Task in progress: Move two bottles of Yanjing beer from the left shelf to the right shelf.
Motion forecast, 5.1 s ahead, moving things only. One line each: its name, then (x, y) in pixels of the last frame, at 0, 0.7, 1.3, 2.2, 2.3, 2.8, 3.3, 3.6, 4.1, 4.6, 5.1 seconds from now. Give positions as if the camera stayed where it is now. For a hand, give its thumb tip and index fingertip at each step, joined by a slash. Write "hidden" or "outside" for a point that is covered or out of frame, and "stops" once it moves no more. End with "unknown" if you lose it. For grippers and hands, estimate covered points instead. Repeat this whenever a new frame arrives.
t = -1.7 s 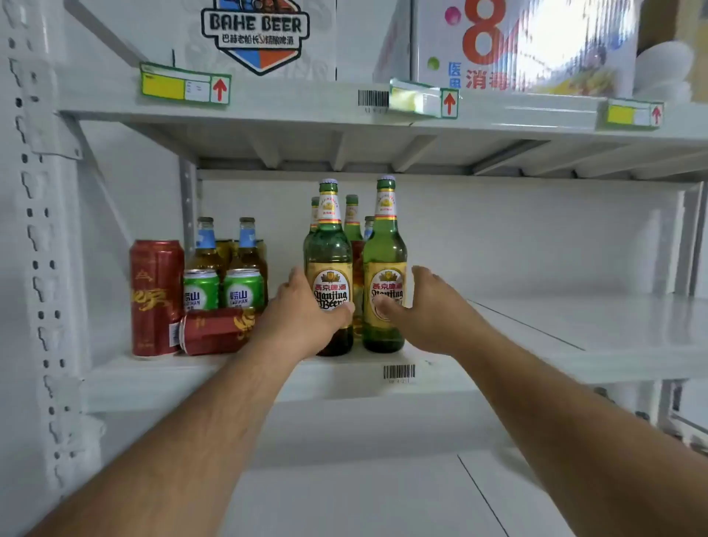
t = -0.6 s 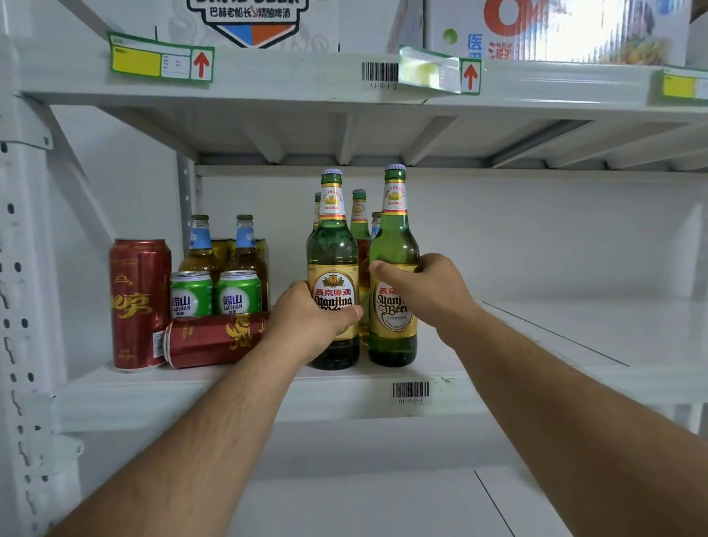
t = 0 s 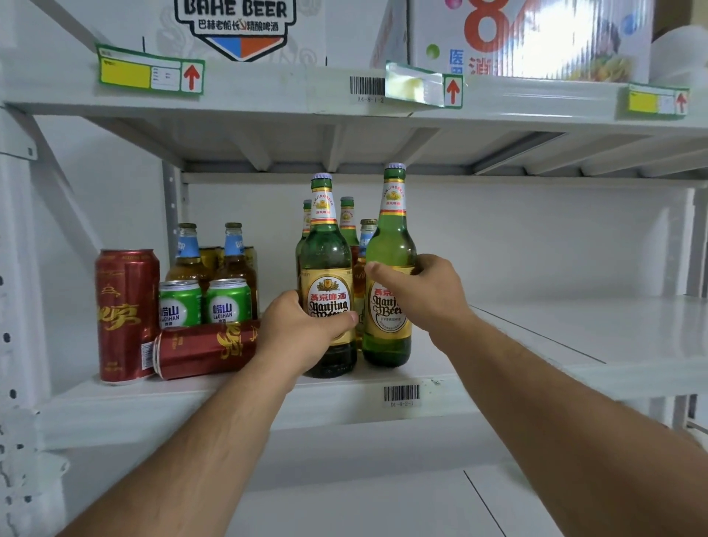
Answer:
green Yanjing beer bottle: (326, 286) (494, 294) outside outside outside outside outside outside (703, 252) (704, 253) outside
green Yanjing beer bottle: (389, 276) (615, 265) outside outside outside outside outside (696, 250) (684, 259) (696, 257) (693, 258)
left hand: (357, 313)/(324, 301) (541, 337)/(486, 308) outside outside outside outside outside outside/(706, 262) outside/(699, 261) outside/(700, 266) outside
right hand: (370, 262)/(386, 265) (597, 252)/(607, 258) outside outside outside outside outside (707, 240)/(706, 246) (694, 252)/(695, 257) outside outside

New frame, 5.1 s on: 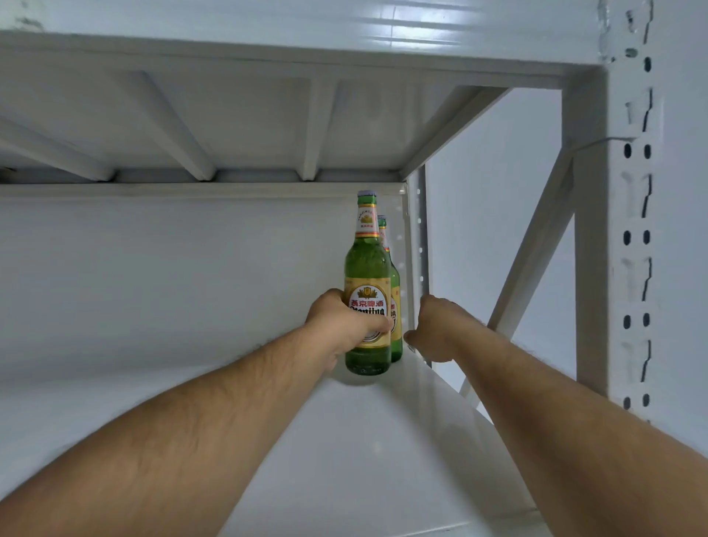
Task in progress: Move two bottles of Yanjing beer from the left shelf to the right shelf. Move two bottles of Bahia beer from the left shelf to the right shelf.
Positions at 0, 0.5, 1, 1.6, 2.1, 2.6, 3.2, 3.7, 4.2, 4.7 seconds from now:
green Yanjing beer bottle: (367, 292) (384, 304) (388, 305) (388, 295) stops
left hand: (397, 325)/(366, 305) (411, 331)/(381, 316) (414, 335)/(384, 317) (344, 359)/(316, 312) outside unknown
right hand: (411, 334)/(419, 323) (422, 351)/(419, 329) (426, 356)/(420, 332) (385, 356)/(394, 331) outside/(2, 361) unknown

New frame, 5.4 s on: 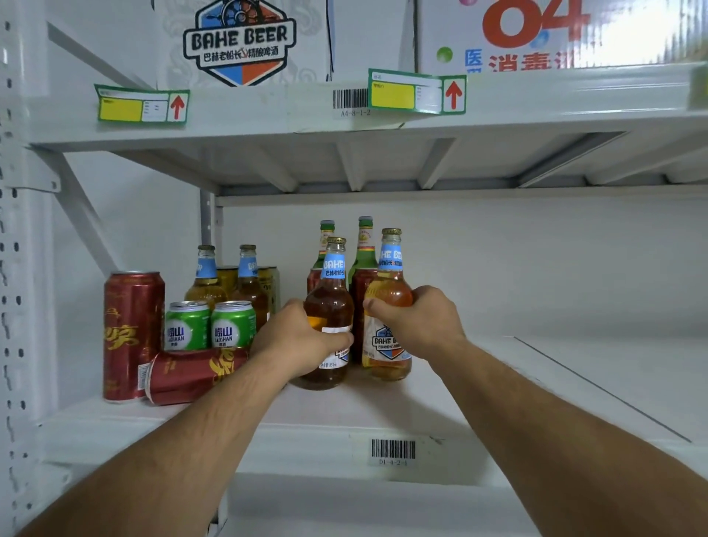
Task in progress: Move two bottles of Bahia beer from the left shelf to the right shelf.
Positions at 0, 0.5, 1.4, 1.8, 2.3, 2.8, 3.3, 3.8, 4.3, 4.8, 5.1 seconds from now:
amber Bahe beer bottle: (329, 320) (402, 311) outside outside outside outside outside outside outside outside outside
amber Bahe beer bottle: (388, 312) (474, 290) outside outside outside outside outside outside outside outside outside
left hand: (362, 337)/(332, 319) (429, 332)/(408, 310) outside outside outside outside outside outside outside outside outside
right hand: (367, 296)/(397, 303) (453, 275)/(484, 280) outside outside outside outside outside outside outside outside outside

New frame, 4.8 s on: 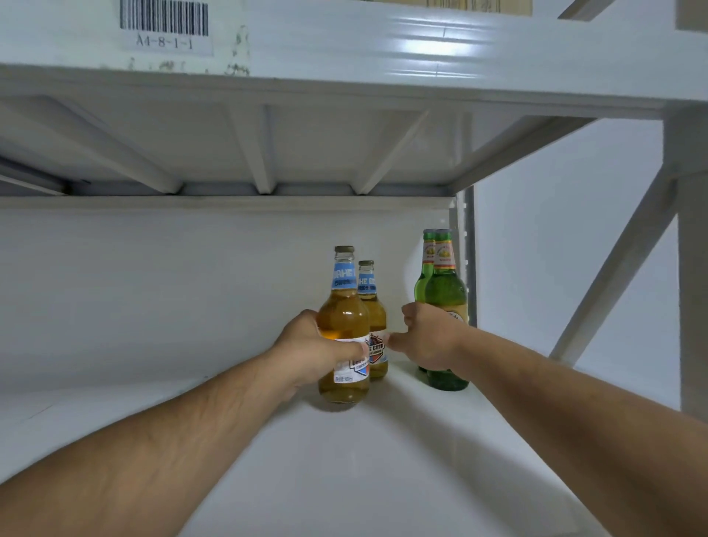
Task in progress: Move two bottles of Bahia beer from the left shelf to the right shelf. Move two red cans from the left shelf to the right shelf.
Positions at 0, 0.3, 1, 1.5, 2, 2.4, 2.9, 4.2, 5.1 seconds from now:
amber Bahe beer bottle: (344, 333) (372, 338) (374, 336) (373, 329) stops
left hand: (368, 353)/(347, 331) (401, 355)/(375, 336) (397, 355)/(382, 339) (331, 378)/(299, 328) outside unknown
right hand: (382, 333)/(401, 328) (393, 337)/(405, 328) (397, 345)/(412, 338) (369, 370)/(381, 348) outside/(79, 389) unknown

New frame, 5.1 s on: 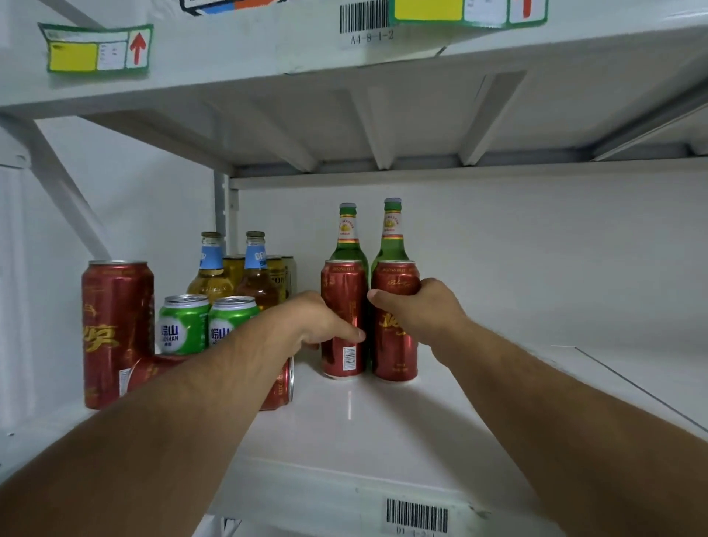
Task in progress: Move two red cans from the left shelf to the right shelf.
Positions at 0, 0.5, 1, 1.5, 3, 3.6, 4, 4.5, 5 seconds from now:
tall red can: (344, 319) (365, 303) (482, 334) outside outside outside outside outside outside
tall red can: (395, 321) (448, 295) (618, 330) outside outside outside outside outside outside
left hand: (366, 340)/(347, 312) (393, 324)/(374, 291) (535, 376)/(498, 330) outside outside outside outside outside outside
right hand: (370, 288)/(390, 289) (421, 258)/(445, 265) (579, 271)/(619, 278) outside outside outside outside outside outside

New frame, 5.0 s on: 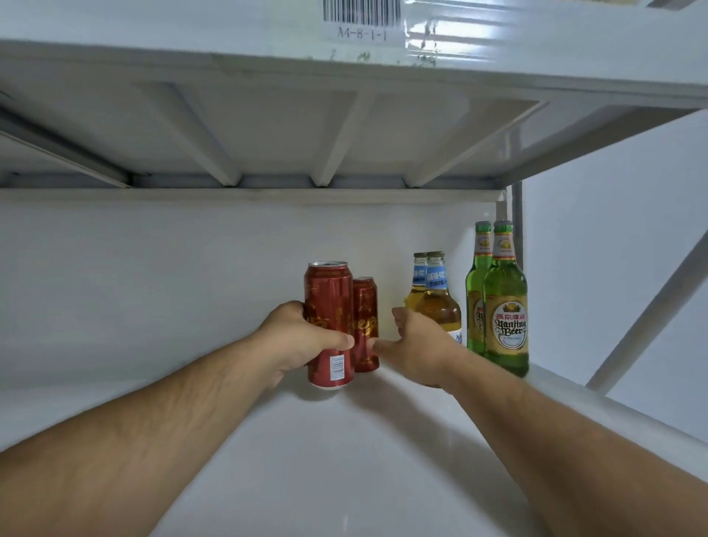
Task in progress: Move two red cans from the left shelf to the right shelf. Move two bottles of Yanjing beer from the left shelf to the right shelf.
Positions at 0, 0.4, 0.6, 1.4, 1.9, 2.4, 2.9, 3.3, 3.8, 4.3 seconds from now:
tall red can: (330, 326) (361, 335) (366, 333) (369, 334) (369, 334) hidden hidden hidden hidden hidden
left hand: (352, 347)/(337, 324) (386, 359)/(363, 334) (391, 353)/(366, 330) (347, 364)/(315, 319) (72, 453)/(57, 367) unknown
right hand: (365, 336)/(386, 320) (386, 363)/(392, 336) (391, 371)/(392, 354) (389, 369)/(389, 366) (92, 466)/(164, 398) unknown

